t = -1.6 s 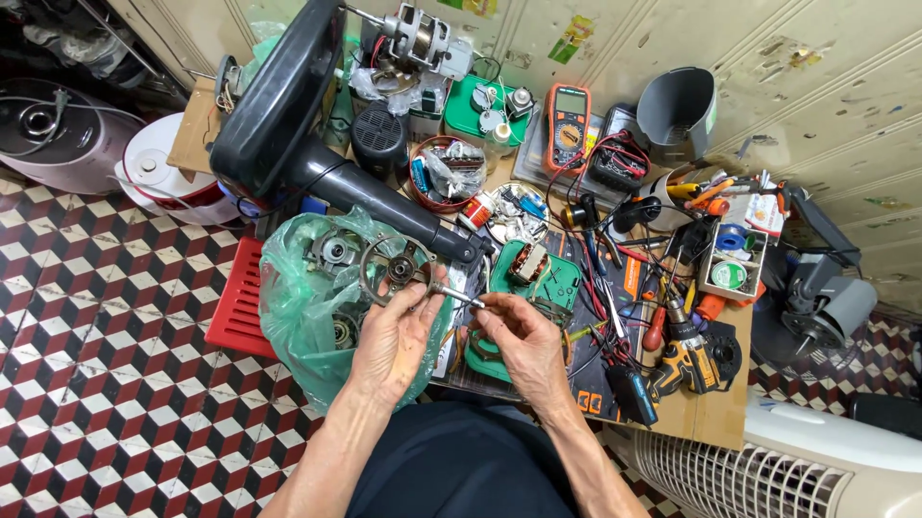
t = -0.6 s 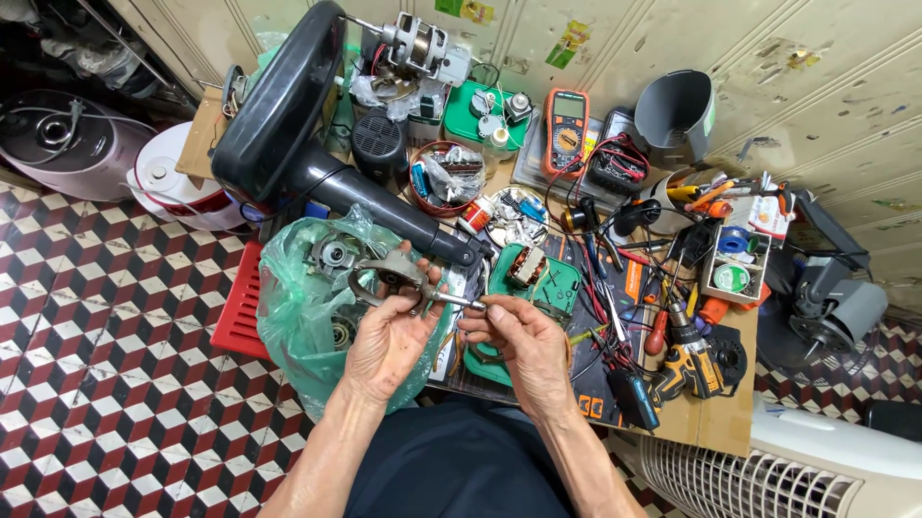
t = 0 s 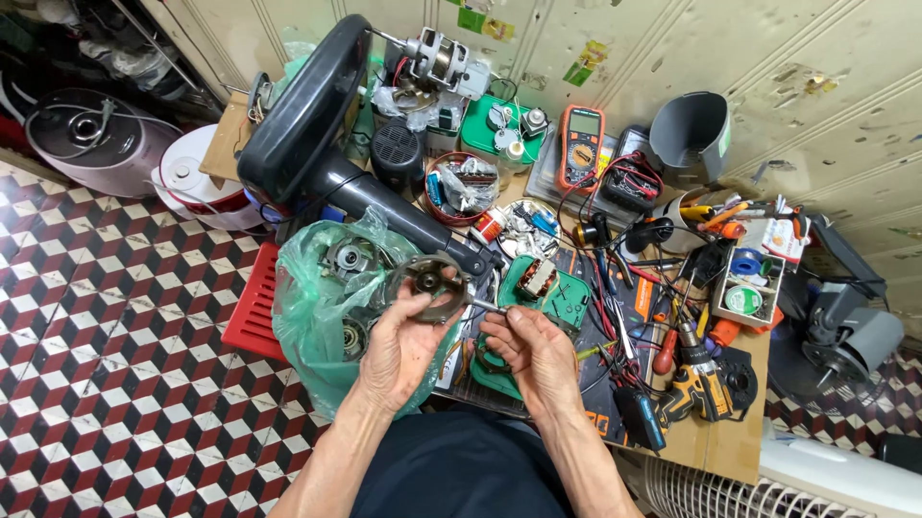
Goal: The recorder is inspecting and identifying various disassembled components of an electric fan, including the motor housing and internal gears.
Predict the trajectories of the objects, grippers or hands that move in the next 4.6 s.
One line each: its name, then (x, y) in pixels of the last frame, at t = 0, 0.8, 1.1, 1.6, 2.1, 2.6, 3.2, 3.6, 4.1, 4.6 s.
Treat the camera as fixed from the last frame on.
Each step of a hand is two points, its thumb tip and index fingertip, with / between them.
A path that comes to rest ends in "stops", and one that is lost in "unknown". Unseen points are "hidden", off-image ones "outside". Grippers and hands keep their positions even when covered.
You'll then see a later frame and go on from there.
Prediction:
round silver motor end housing with pivot pin: (429, 289) (440, 291) (461, 289) (469, 318) (457, 337) (447, 299) (450, 301) (462, 319) (511, 324) (530, 314)
black headlamp with copper rim: (591, 232) (591, 232) (591, 232) (591, 232) (591, 232) (591, 218) (590, 223) (689, 233) (602, 306) (572, 299)
left hand: (424, 296)/(436, 265) (398, 267)/(441, 275) (419, 271)/(464, 273) (422, 308)/(472, 303) (417, 338)/(454, 320) (414, 295)/(447, 283) (413, 298)/(448, 296) (424, 314)/(459, 319) (478, 315)/(505, 306) (493, 311)/(514, 289)
right hand: (517, 313)/(508, 312) (521, 339)/(506, 337) (587, 338)/(560, 339) (617, 326)/(606, 311) (607, 243)/(613, 230) (587, 226)/(604, 211) (584, 236)/(604, 205) (703, 251)/(691, 227) (624, 310)/(618, 308) (596, 297)/(583, 294)

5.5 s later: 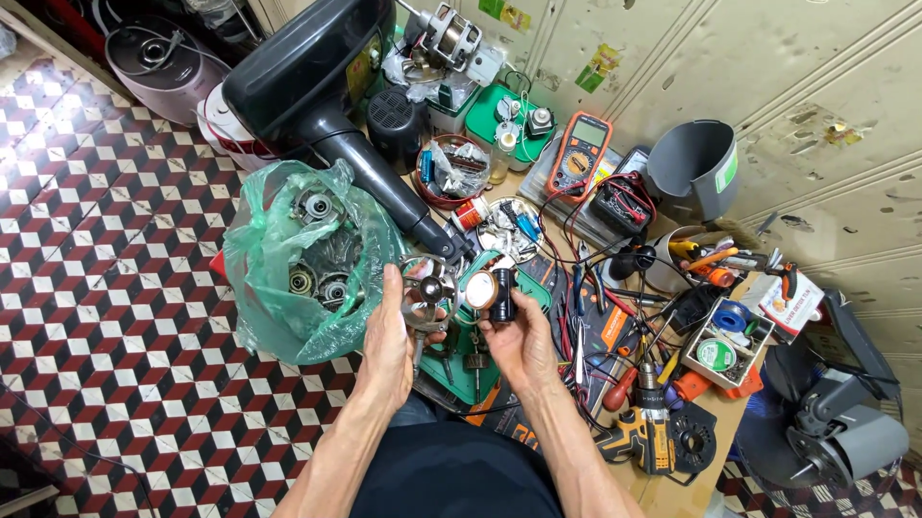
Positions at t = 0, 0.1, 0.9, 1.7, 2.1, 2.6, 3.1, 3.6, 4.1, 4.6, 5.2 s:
round silver motor end housing with pivot pin: (426, 292) (426, 292) (432, 289) (381, 282) (355, 254) (408, 265) (421, 263) (420, 279) (496, 259) (471, 255) (454, 252)
black headlamp with copper rim: (493, 294) (491, 294) (492, 291) (589, 287) (576, 237) (586, 245) stops
long steel shaft rod: hidden hidden hidden hidden hidden hidden hidden hidden (647, 295) (591, 278) (596, 291)
left hand: (386, 273)/(428, 271) (386, 271)/(428, 271) (393, 268)/(432, 269) (346, 264)/(380, 265) (316, 242)/(346, 241) (374, 252)/(402, 253) (392, 245)/(418, 251) (389, 261)/(415, 266) (466, 246)/(485, 241) (440, 250)/(459, 238) (420, 247)/(438, 238)
right hand: (517, 292)/(508, 293) (516, 292)/(507, 292) (520, 289)/(505, 285) (604, 290)/(613, 284) (567, 237)/(594, 226) (585, 266)/(616, 243) (699, 304)/(708, 299) (736, 286)/(743, 278) (714, 320)/(709, 309) (653, 300)/(649, 283) (644, 294)/(649, 275)

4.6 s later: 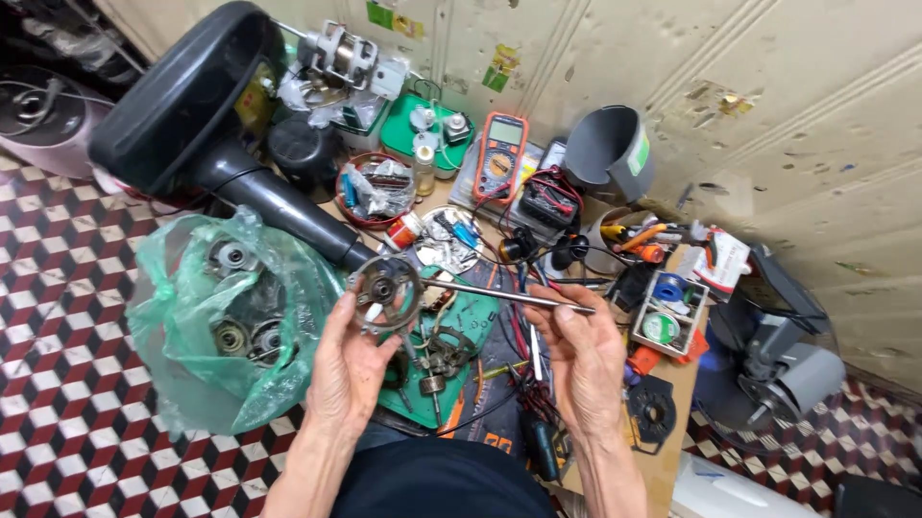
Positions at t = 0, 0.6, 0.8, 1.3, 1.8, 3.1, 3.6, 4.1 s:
long steel shaft rod: (507, 295) (516, 305) (507, 326) (525, 309) (474, 326) (426, 314) (426, 314) (432, 309)
left hand: (347, 297)/(370, 277) (328, 296)/(349, 281) (326, 296)/(349, 280) (338, 296)/(362, 281) (341, 294)/(364, 278) (374, 314)/(353, 275) (400, 324)/(348, 273) (364, 312)/(356, 287)
right hand: (567, 308)/(564, 289) (560, 302)/(564, 280) (557, 301)/(557, 282) (534, 277)/(514, 270) (488, 344)/(480, 328) (459, 325)/(449, 317) (444, 321)/(437, 306) (425, 322)/(420, 304)

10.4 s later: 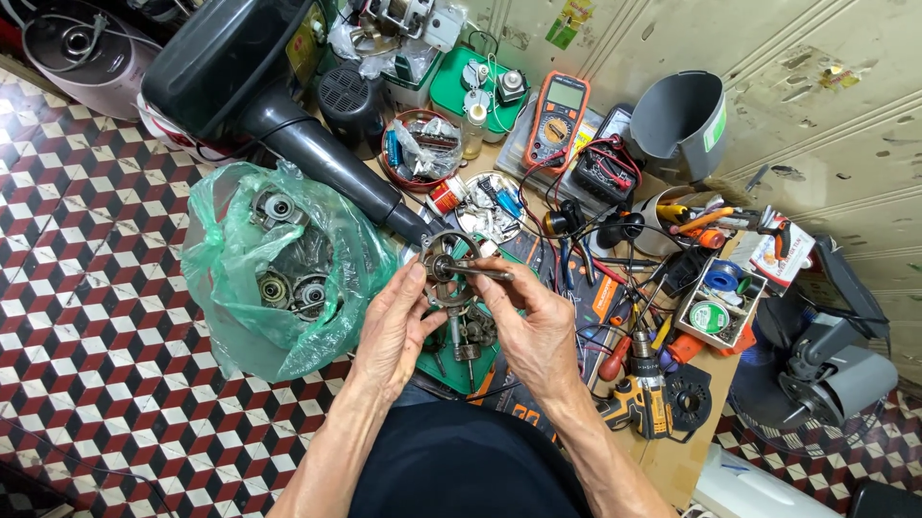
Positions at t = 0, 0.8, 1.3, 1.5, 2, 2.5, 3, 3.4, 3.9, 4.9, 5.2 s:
round silver motor end housing with pivot pin: (449, 268) (451, 272) (451, 271) (452, 271) (475, 260) (507, 264) (452, 241) (455, 247) (424, 262) (386, 294) (396, 312)
long steel shaft rod: (477, 270) (484, 270) (484, 270) (486, 269) (526, 264) (576, 282) (796, 258) hidden hidden hidden hidden
left hand: (414, 271)/(432, 255) (416, 274)/(434, 254) (416, 274)/(433, 253) (417, 273)/(435, 252) (442, 259)/(454, 238) (484, 262)/(489, 244) (423, 240)/(441, 238) (419, 251)/(441, 249) (383, 272)/(419, 259) (344, 312)/(373, 285) (374, 298)/(389, 280)
right hand: (482, 285)/(477, 266) (492, 280)/(487, 262) (493, 281)/(487, 260) (492, 279)/(485, 259) (545, 276)/(538, 260) (608, 301)/(603, 284) (812, 260)/(809, 252) (724, 201)/(725, 194) (526, 296)/(512, 290) (469, 327)/(452, 328) (478, 326)/(466, 315)

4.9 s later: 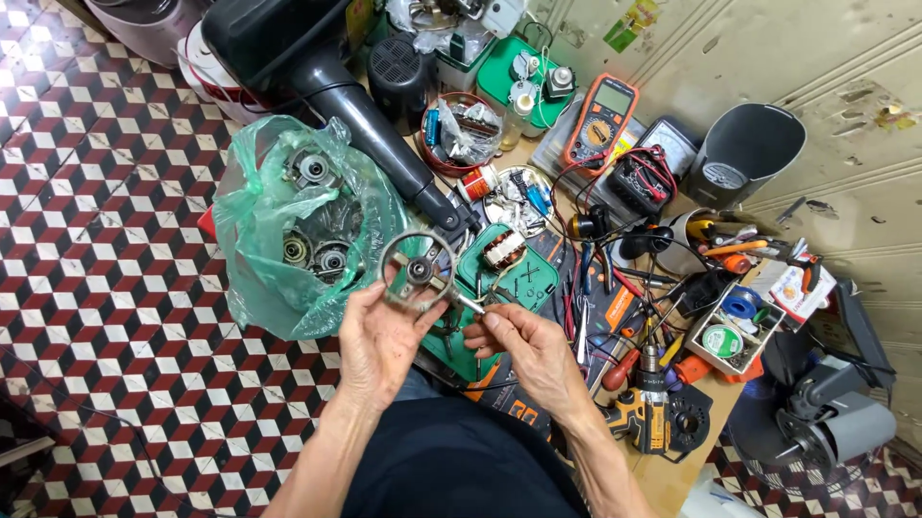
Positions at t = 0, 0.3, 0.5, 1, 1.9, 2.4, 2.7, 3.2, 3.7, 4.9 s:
round silver motor end housing with pivot pin: (418, 270) (424, 291) (421, 290) (425, 286) (359, 312) (351, 329) (366, 325) (389, 325) (393, 321) (427, 327)
left hand: (376, 281)/(406, 260) (406, 273)/(420, 258) (400, 278)/(413, 256) (418, 301)/(417, 252) (334, 293)/(344, 283) (336, 305)/(344, 296) (366, 325)/(374, 301) (394, 325)/(401, 301) (394, 319)/(404, 300) (434, 322)/(438, 304)
right hand: (495, 317)/(477, 316) (504, 317)/(493, 305) (510, 309)/(501, 286) (526, 301)/(516, 291) (535, 339)/(530, 327) (464, 381)/(466, 373) (447, 379)/(463, 367) (466, 365)/(465, 361) (485, 371)/(478, 362) (491, 371)/(486, 364)

